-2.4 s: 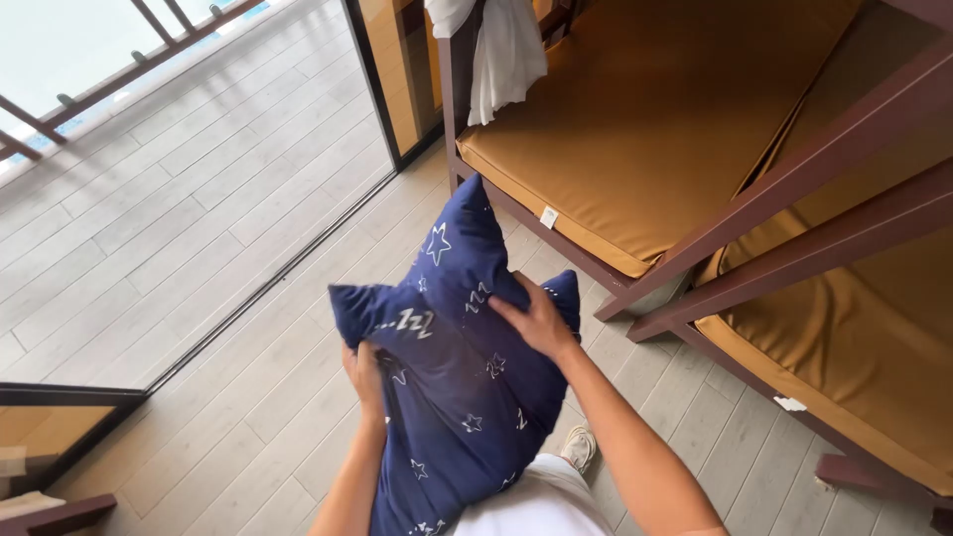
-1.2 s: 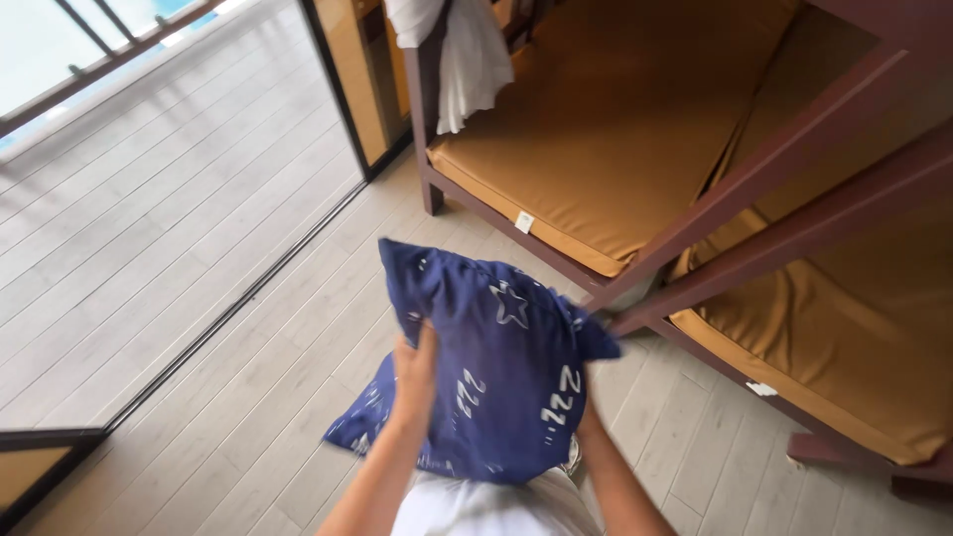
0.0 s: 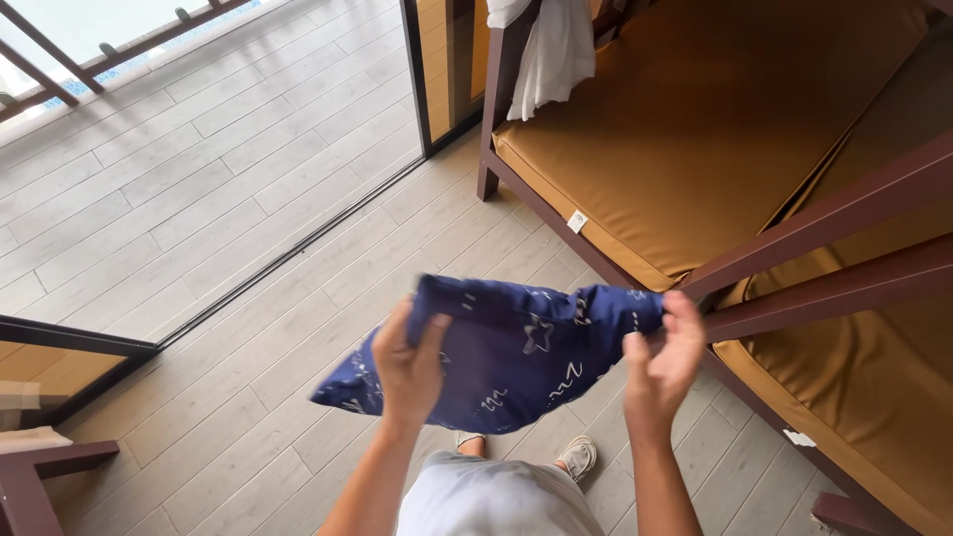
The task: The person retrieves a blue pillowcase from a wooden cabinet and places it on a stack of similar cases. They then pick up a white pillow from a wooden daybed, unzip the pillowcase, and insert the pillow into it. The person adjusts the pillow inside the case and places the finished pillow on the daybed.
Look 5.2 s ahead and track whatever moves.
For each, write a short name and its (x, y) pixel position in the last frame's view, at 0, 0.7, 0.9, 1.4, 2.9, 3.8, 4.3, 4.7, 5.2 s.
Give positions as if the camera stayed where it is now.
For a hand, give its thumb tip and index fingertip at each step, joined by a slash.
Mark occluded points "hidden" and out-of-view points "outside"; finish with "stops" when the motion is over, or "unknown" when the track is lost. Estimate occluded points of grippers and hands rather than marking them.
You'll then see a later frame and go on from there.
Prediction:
navy star-patterned pillow: (499, 354) (533, 386) (544, 356) (568, 348) (521, 368) (533, 216) (512, 241) (521, 317) (585, 375)
left hand: (437, 312)/(435, 303) (469, 303)/(474, 308) (447, 318)/(446, 314) (476, 279)/(491, 273) (437, 285)/(468, 285) (400, 214)/(425, 193) (440, 281)/(475, 259) (451, 290)/(462, 249) (559, 359)/(534, 300)
right hand: (628, 328)/(671, 296) (521, 365)/(533, 318) (577, 296)/(586, 285) (591, 513)/(571, 483) (592, 291)/(557, 292) (649, 214)/(621, 207) (610, 232)/(583, 191) (600, 274)/(574, 238) (640, 367)/(590, 335)

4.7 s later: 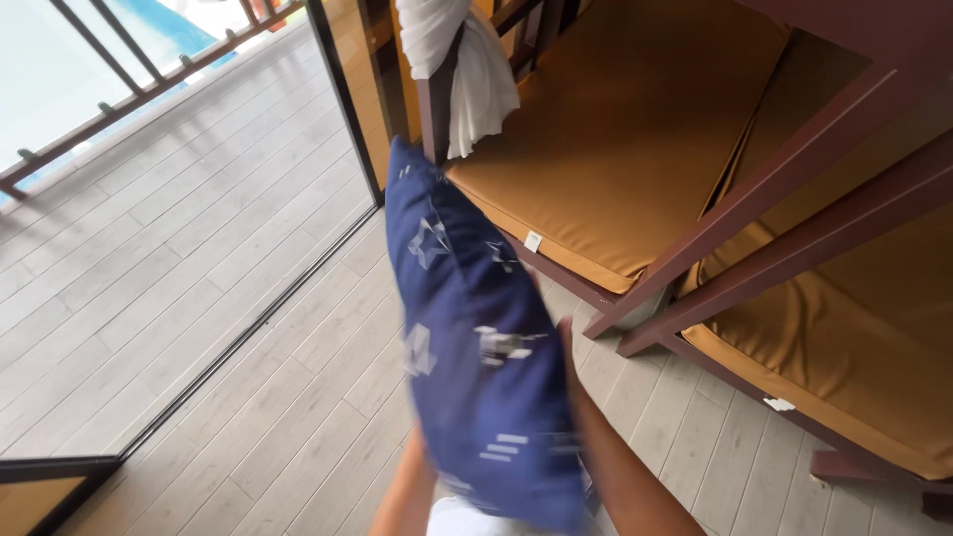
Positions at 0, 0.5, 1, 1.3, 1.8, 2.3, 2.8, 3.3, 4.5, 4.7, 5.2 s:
navy star-patterned pillow: (484, 350) (556, 395) (598, 420) (646, 340) outside outside outside outside outside outside outside
left hand: (411, 336)/(415, 292) (527, 385)/(494, 330) (633, 354)/(596, 294) (736, 451)/(733, 383) (635, 399)/(615, 384) (907, 500)/(893, 520) outside outside outside outside outside
right hand: (551, 295)/(522, 263) (606, 376)/(555, 353) (694, 371)/(639, 342) (725, 415)/(725, 404) outside outside outside outside outside outside unknown

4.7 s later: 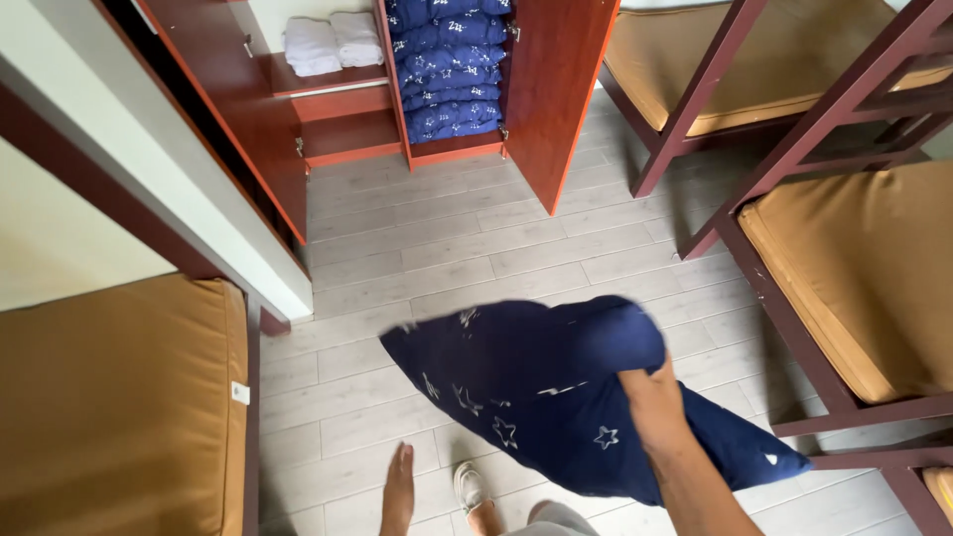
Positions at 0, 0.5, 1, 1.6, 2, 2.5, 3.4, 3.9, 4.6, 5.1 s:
navy star-patterned pillow: (566, 399) (517, 368) (394, 347) (377, 262) (394, 255) (427, 206) (431, 84) (421, 111) (431, 126) (400, 98)
left hand: (404, 444)/(399, 438) (353, 336)/(351, 330) (464, 297)/(448, 288) (386, 234)/(376, 227) (321, 209)/(321, 210) (362, 186)/(336, 182) (390, 76)/(351, 63) (406, 114)/(373, 96) (400, 145)/(371, 135) (420, 225)/(393, 217)
right hand: (610, 350)/(610, 333) (704, 281)/(686, 272) (504, 329)/(508, 325) (466, 306)/(460, 313) (500, 249)/(496, 255) (547, 203)/(536, 212) (496, 51)/(513, 36) (468, 97)/(477, 82) (475, 129)/(479, 110) (443, 209)/(430, 195)

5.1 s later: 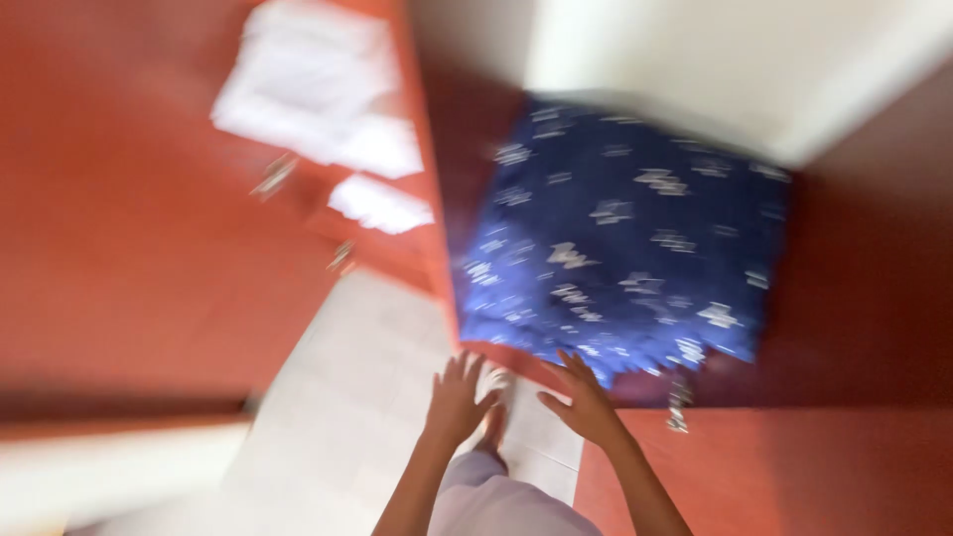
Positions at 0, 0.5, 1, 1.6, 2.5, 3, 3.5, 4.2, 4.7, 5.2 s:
left hand: (497, 394)/(478, 353) (366, 485)/(331, 458) outside outside outside outside outside outside unknown
right hand: (541, 395)/(544, 359) (414, 465)/(398, 427) outside outside outside outside outside outside unknown

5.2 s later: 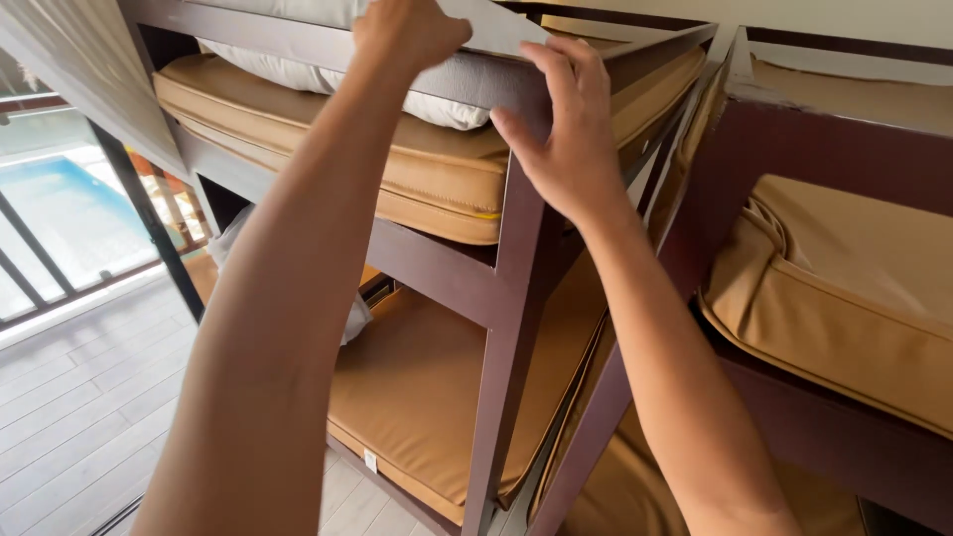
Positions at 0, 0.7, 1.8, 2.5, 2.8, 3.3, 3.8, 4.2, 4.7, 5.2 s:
pillow in white zippered case: (365, 52) (427, 5) outside outside outside outside outside outside outside outside
left hand: (466, 19)/(434, 0) outside outside outside outside outside outside outside outside outside
right hand: (499, 108)/(532, 44) (592, 107)/(628, 66) outside outside outside outside outside outside outside outside

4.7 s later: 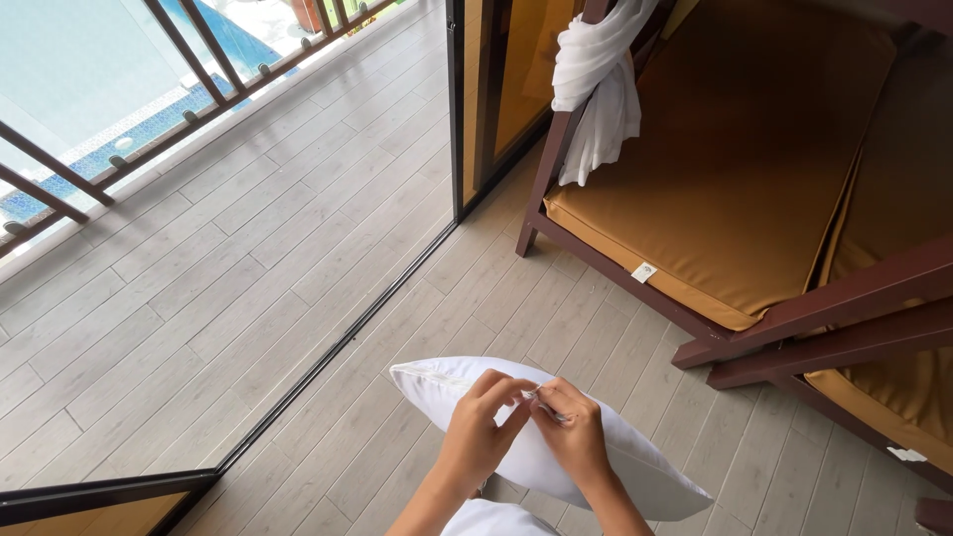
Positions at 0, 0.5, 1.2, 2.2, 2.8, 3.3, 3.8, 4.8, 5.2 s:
pillow in white zippered case: (543, 432) (466, 407) (458, 440) (439, 411) (449, 420) (479, 414) (500, 415) (506, 434) (517, 441)
left hand: (535, 407)/(534, 384) (545, 403)/(541, 388) (526, 417)/(523, 407) (489, 383)/(484, 374) (510, 423)/(507, 413) (503, 406)/(501, 391) (535, 419)/(538, 406) (519, 411)/(521, 398) (505, 389)/(504, 376)
right hand: (534, 403)/(532, 397) (543, 402)/(545, 396) (521, 423)/(518, 412) (542, 407)/(551, 400) (509, 444)/(542, 441) (545, 442)/(571, 447) (535, 432)/(553, 430) (519, 432)/(542, 415) (524, 430)/(549, 441)

